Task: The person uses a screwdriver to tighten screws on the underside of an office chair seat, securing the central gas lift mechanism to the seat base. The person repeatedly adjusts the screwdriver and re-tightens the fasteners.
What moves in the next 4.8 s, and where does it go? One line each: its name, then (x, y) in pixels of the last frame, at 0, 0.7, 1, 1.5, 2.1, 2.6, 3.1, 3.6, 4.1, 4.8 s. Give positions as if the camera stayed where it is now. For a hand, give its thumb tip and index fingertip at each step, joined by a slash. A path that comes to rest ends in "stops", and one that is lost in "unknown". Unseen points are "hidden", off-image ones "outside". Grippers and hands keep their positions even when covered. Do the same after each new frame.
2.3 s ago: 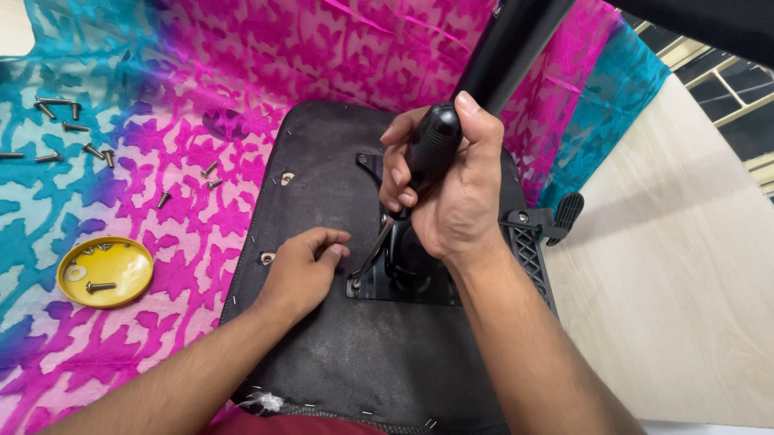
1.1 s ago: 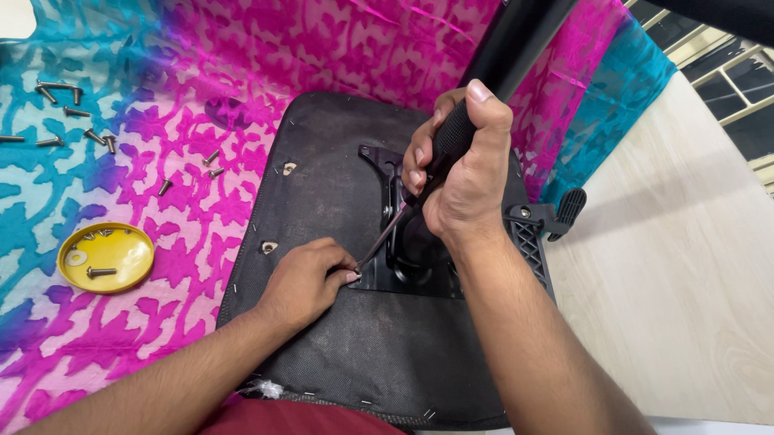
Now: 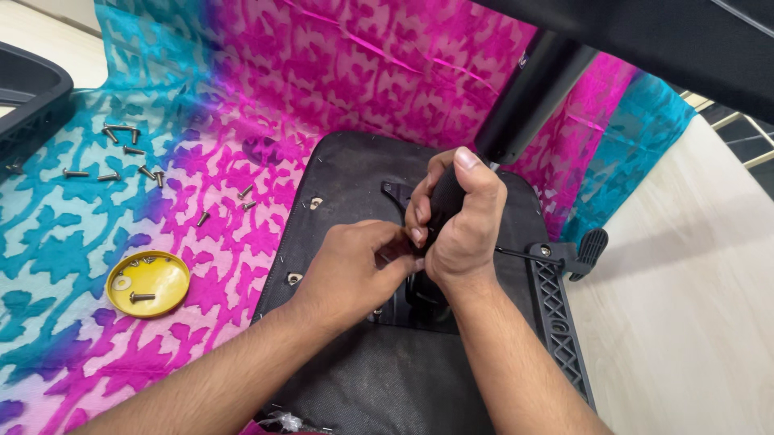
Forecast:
black-handled screwdriver: (435, 220) (440, 223) (444, 216) (433, 205) (429, 209) (446, 189) (444, 194) (439, 206) (436, 205) (444, 202)
left hand: (415, 262)/(405, 250) (445, 255)/(419, 236) (437, 254)/(416, 253) (436, 253)/(409, 247) (420, 265)/(402, 261) (437, 238)/(415, 231) (442, 248)/(431, 231) (436, 248)/(435, 233) (441, 248)/(436, 228) (450, 240)/(439, 240)
right hand: (469, 152)/(433, 184) (473, 172)/(447, 169) (467, 204)/(446, 166) (438, 228)/(423, 163) (409, 196)/(431, 166) (433, 186)/(436, 152) (433, 198)/(442, 166) (437, 199)/(438, 182) (427, 192)/(418, 169) (441, 195)/(436, 172)

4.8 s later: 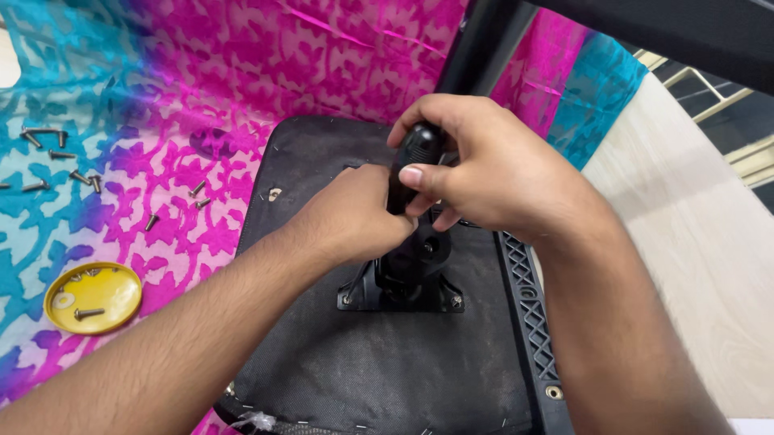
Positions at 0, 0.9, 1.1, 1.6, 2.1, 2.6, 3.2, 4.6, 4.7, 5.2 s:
black-handled screwdriver: (406, 179) (408, 186) (412, 184) (408, 185) (403, 183) (386, 178) (383, 184) (379, 187) stops
left hand: (417, 218)/(407, 219) (420, 225)/(410, 200) (431, 220)/(418, 193) (433, 218)/(411, 187) (427, 216)/(404, 189) (403, 220)/(393, 199) (407, 212)/(404, 205) (401, 205)/(385, 177) (405, 208)/(387, 176) (402, 208)/(382, 187)
right hand: (399, 170)/(394, 148) (395, 147)/(422, 127) (410, 146)/(431, 123) (410, 149)/(429, 115) (398, 149)/(417, 115) (384, 159)/(369, 132) (371, 166)/(397, 148) (367, 160)/(368, 135) stops

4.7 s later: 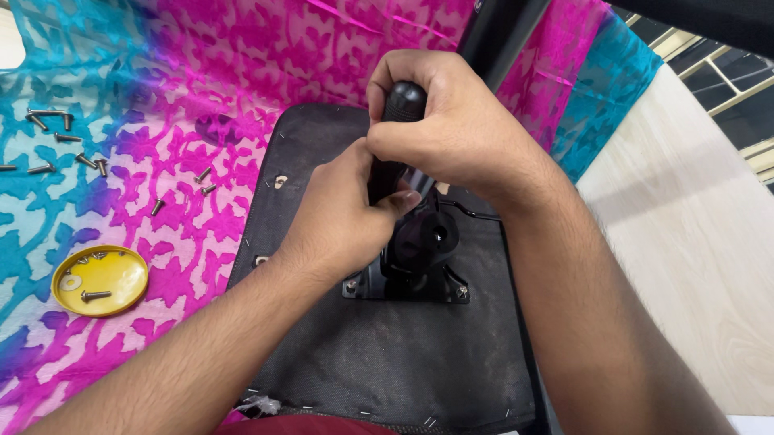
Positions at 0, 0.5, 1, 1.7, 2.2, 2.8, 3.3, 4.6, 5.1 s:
black-handled screwdriver: (386, 173) (382, 172) (379, 173) (359, 168) (372, 160) (373, 164) (375, 162) (374, 167) (354, 168)
left hand: (413, 193)/(394, 160) (409, 193)/(389, 172) (407, 193)/(382, 169) (384, 190)/(370, 173) (394, 186)/(381, 178) (396, 186)/(384, 171) (398, 185)/(384, 172) (397, 191)/(384, 171) (379, 191)/(371, 175)
right hand: (374, 142)/(375, 118) (377, 140)/(375, 119) (374, 145)/(363, 120) (351, 169)/(339, 124) (364, 167)/(354, 121) (369, 165)/(357, 117) (370, 162)/(360, 118) (372, 167)/(364, 124) (346, 170)/(341, 130)

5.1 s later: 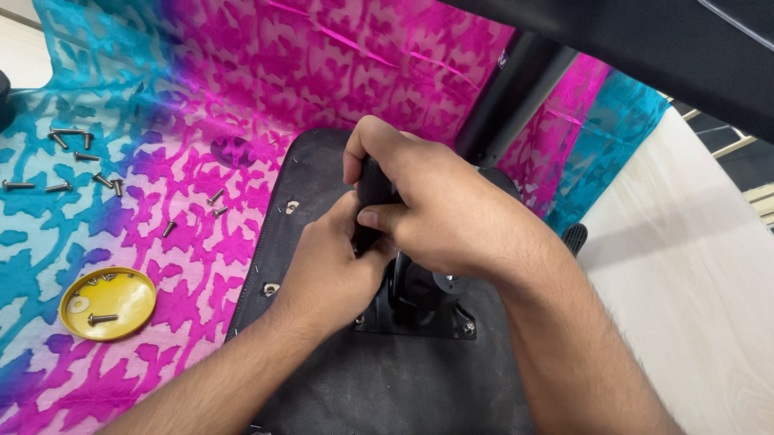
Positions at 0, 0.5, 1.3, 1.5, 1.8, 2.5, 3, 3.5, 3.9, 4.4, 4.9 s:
black-handled screwdriver: (370, 211) (378, 203) (393, 203) (398, 218) (406, 221) (411, 213) (409, 206) (409, 208) (412, 210) (381, 232) (305, 237)
left hand: (392, 233)/(384, 215) (409, 222)/(401, 228) (404, 234)/(393, 249) (414, 227)/(409, 239) (427, 231)/(411, 237) (426, 237)/(413, 244) (427, 239)/(416, 249) (425, 241)/(412, 250) (430, 252)/(421, 247) (333, 243)/(324, 244) (219, 249)/(214, 237)
right hand: (364, 217)/(362, 178) (367, 219)/(375, 175) (362, 220)/(389, 170) (372, 213)/(357, 136) (410, 199)/(401, 155) (393, 208)/(408, 168) (396, 212)/(407, 172) (387, 204)/(406, 164) (396, 207)/(409, 143) (408, 223)/(424, 224) (282, 291)/(293, 285)

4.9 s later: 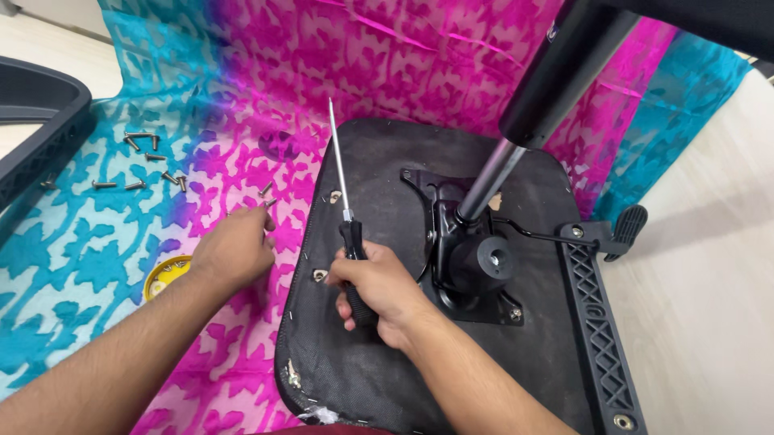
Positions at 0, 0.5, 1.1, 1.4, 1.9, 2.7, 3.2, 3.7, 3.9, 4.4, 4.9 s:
black-handled screwdriver: (348, 221) (343, 233) (349, 232) (351, 233) (315, 203) (374, 181) (439, 110) (590, 222) (602, 279) (563, 186) (470, 108)
long steel bolt: (140, 134) (140, 134) (140, 134) hidden hidden (340, 233) (428, 187) (566, 283) (578, 337) (505, 234) (448, 154)
left hand: (270, 238)/(264, 227) (246, 243)/(241, 229) (236, 220)/(229, 209) (163, 172)/(155, 134) (146, 161)/(149, 150) (329, 227)/(335, 228) (467, 235)/(460, 210) (479, 213)/(483, 190) (489, 206)/(489, 188) (578, 123)/(549, 141) (584, 134)/(540, 131)
right hand: (330, 274)/(339, 267) (327, 278)/(334, 276) (333, 276)/(340, 273) (337, 279)/(347, 275) (301, 253)/(310, 249) (339, 232)/(340, 222) (427, 172)/(428, 175) (590, 285)/(586, 282) (610, 339)/(604, 331) (540, 162)/(535, 164) (478, 139)/(476, 142)

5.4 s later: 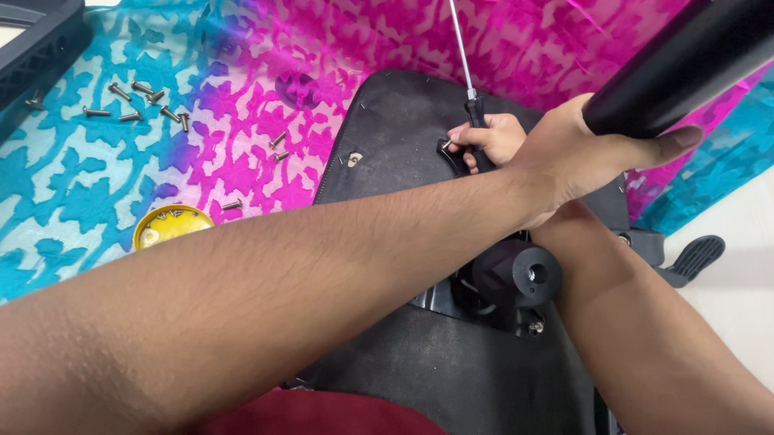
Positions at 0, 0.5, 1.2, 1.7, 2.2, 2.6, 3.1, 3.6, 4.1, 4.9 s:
black-handled screwdriver: (472, 97) (471, 97) (457, 114) (468, 109) (514, 115) (515, 129) (545, 78) (545, 67) (549, 70) (540, 69)
left hand: (693, 150)/(663, 129) (691, 144)/(664, 114) (646, 175)/(611, 142) (467, 183)/(426, 125) (495, 190)/(428, 135) (488, 194)/(444, 141) (482, 199)/(454, 162) (483, 199)/(455, 166) (485, 201)/(447, 139) (484, 200)/(444, 148)
right hand: (459, 133)/(456, 135) (456, 134)/(456, 136) (457, 146)/(468, 150) (494, 158)/(487, 126) (553, 147)/(559, 129) (582, 113)/(585, 113) (592, 38)/(591, 38) (573, 22)/outside (578, 15)/outside (580, 25)/outside

